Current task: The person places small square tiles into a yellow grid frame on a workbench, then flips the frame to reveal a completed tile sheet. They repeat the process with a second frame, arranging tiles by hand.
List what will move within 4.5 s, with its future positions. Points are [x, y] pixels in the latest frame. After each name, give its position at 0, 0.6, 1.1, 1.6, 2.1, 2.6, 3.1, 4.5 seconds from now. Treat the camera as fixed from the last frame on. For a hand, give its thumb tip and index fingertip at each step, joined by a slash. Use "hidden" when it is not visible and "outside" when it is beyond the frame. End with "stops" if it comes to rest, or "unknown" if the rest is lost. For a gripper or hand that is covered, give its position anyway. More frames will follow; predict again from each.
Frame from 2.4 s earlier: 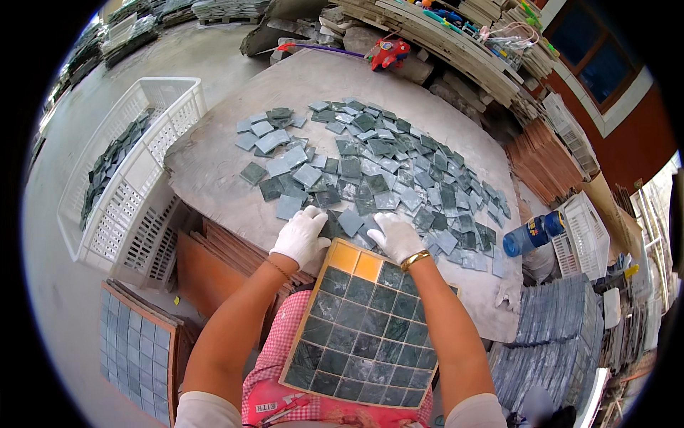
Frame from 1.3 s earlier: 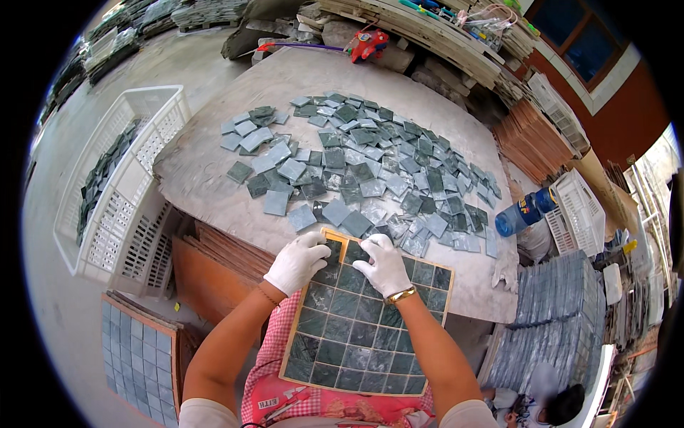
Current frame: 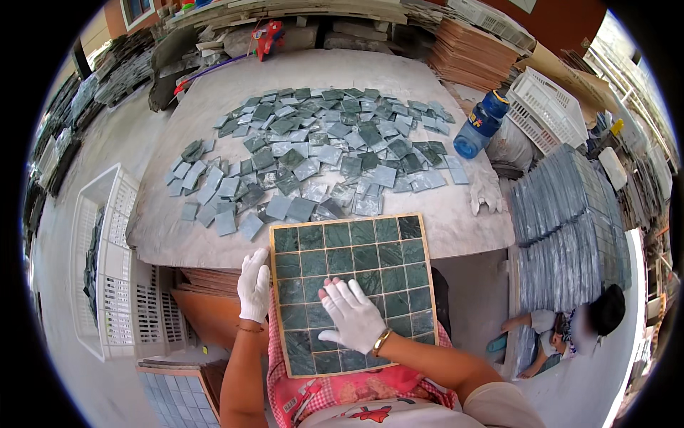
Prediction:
left hand: [263, 268]/[265, 251] [259, 269]/[261, 253] [263, 265]/[264, 248] [332, 349]/[297, 310] [279, 303]/[250, 281] [235, 346]/[238, 335] [224, 347]/[225, 339] [248, 348]/[251, 346]
right hand: [322, 334]/[323, 293] [379, 310]/[386, 269] [307, 375]/[288, 339] [398, 343]/[409, 306] [396, 310]/[413, 277] [272, 390]/[248, 361] [445, 331]/[462, 306] [433, 341]/[430, 332]

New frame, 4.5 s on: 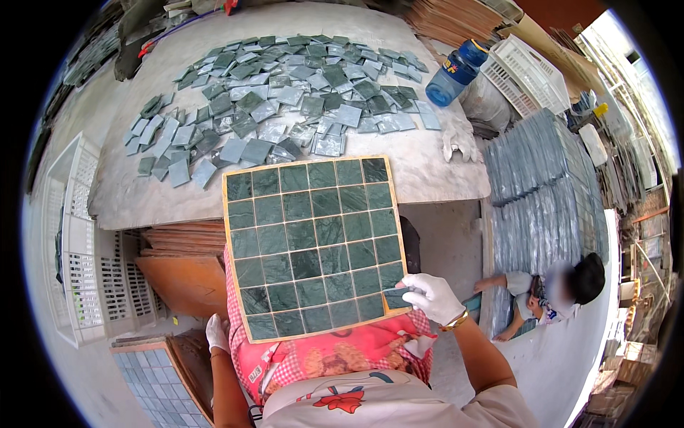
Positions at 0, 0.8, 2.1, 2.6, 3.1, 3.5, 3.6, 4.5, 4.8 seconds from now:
yellow grid frame: [316, 247] [316, 247] [316, 247] [312, 244] [303, 251] [303, 251] [303, 251] hidden hidden
orange-brown backing board: [184, 285] [184, 285] [178, 297] [166, 307] [104, 304] [81, 233] [181, 256] [318, 253] [319, 251]
left hand: [216, 313]/[218, 310] [203, 317]/[207, 312] [220, 293]/[217, 284] [167, 305]/[162, 300] [73, 310]/[67, 302] unknown
right hand: [405, 297]/[401, 287] [393, 300]/[388, 296] [423, 247]/[421, 240] [377, 247]/[376, 240] [234, 311]/[216, 250] [271, 226]/[259, 209] [363, 230]/[344, 218] [389, 228]/[407, 229] [374, 225]/[369, 218]

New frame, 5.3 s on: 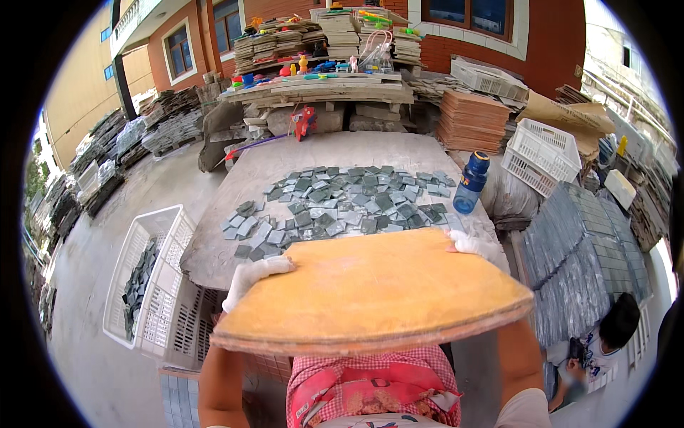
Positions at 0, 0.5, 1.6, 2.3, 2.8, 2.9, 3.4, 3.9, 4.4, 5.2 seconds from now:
yellow grid frame: [374, 287] [366, 321] [363, 315] [371, 314] [434, 156] [417, 157] [393, 206] stops
orange-brown backing board: [374, 342] hidden hidden hidden [363, 315] stops
left hand: [281, 287]/[291, 272] [304, 325]/[308, 312] [302, 305]/[298, 289] [317, 355]/[322, 348] [315, 317]/[307, 297] [331, 316]/[322, 294] [336, 292]/[330, 267] [335, 287]/[325, 262] [360, 281]/[351, 254] [315, 312]/[303, 288]
right hand: [454, 249]/[446, 250] [425, 314]/[425, 306] [398, 272]/[404, 258] [438, 346]/[430, 315] [457, 214]/[459, 202] [438, 204]/[442, 193] [419, 242]/[416, 229] [332, 297]/[345, 262] [368, 294]/[380, 261] [314, 343]/[321, 304]

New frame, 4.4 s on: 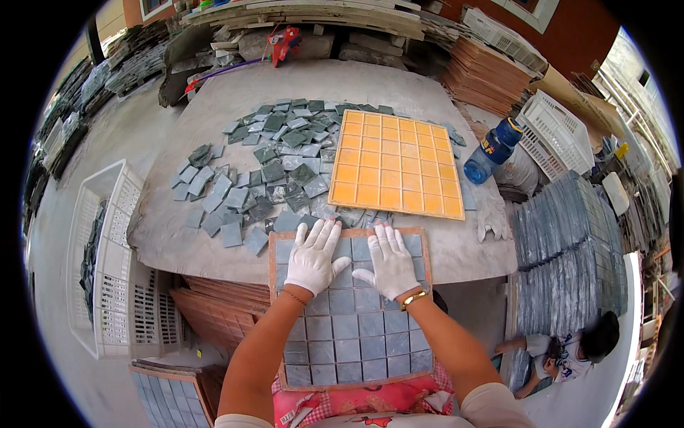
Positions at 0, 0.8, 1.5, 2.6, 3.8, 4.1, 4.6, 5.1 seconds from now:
orange-brown backing board: [353, 310] [356, 306] [351, 309] [360, 311] [195, 405] outside outside [181, 417]
left hand: [348, 258]/[338, 223] [292, 301]/[276, 268] [309, 367]/[284, 329] [317, 375]/[290, 339] outside/[223, 417] outside outside outside
right hand: [356, 273]/[373, 233] [291, 336]/[298, 288] [374, 364]/[384, 317] [355, 375]/[359, 342] [289, 350]/[280, 340] [202, 379]/[206, 377] [177, 378]/[183, 371] [280, 322]/[269, 325]

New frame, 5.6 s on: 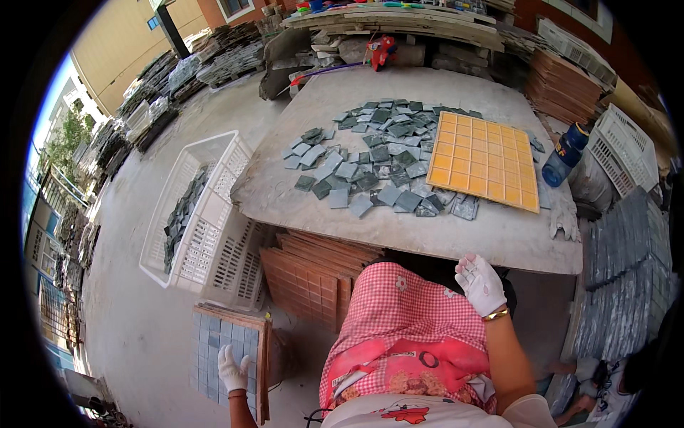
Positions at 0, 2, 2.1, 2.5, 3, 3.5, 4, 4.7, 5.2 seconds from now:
yellow grid frame: [486, 160] [431, 300] [431, 297] [425, 288] [435, 272] stops
left hand: [251, 358]/[230, 347] [363, 319]/[365, 305] [364, 313]/[367, 301] [358, 279]/[349, 271] [412, 208]/[401, 184] [411, 209]/[402, 188] [347, 196]/[332, 164] [401, 204]/[387, 179] [404, 202]/[387, 176]
right hand: [480, 257]/[468, 255] [461, 363]/[450, 349] [461, 360]/[449, 348] [497, 315]/[481, 311] [483, 176]/[493, 162] [419, 204]/[419, 192] [489, 164]/[499, 153] [443, 153]/[453, 135] [427, 186]/[428, 169]

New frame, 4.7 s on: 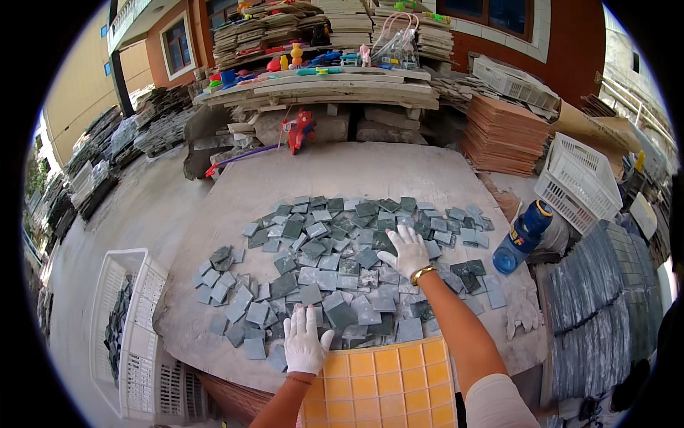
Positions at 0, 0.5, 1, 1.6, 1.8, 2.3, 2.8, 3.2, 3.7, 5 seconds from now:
handful of green square tiles: hidden hidden hidden hidden hidden hidden [339, 295] [361, 364] [356, 398] [356, 398]
left hand: [329, 332]/[308, 308] [331, 330]/[307, 305] [334, 335]/[313, 309] [342, 335]/[318, 307] [343, 335]/[316, 308] [330, 326]/[299, 303] [329, 291]/[325, 286] [344, 344]/[354, 336] [334, 335]/[338, 321] [363, 358]/[352, 335]
right hand: [372, 261]/[382, 235] [355, 311]/[355, 287] [405, 246]/[411, 230] [326, 248]/[333, 224] [304, 244]/[315, 224] [335, 265]/[335, 243] [341, 289]/[345, 272] [360, 368]/[356, 353] [408, 332]/[408, 328] [366, 352]/[369, 325]

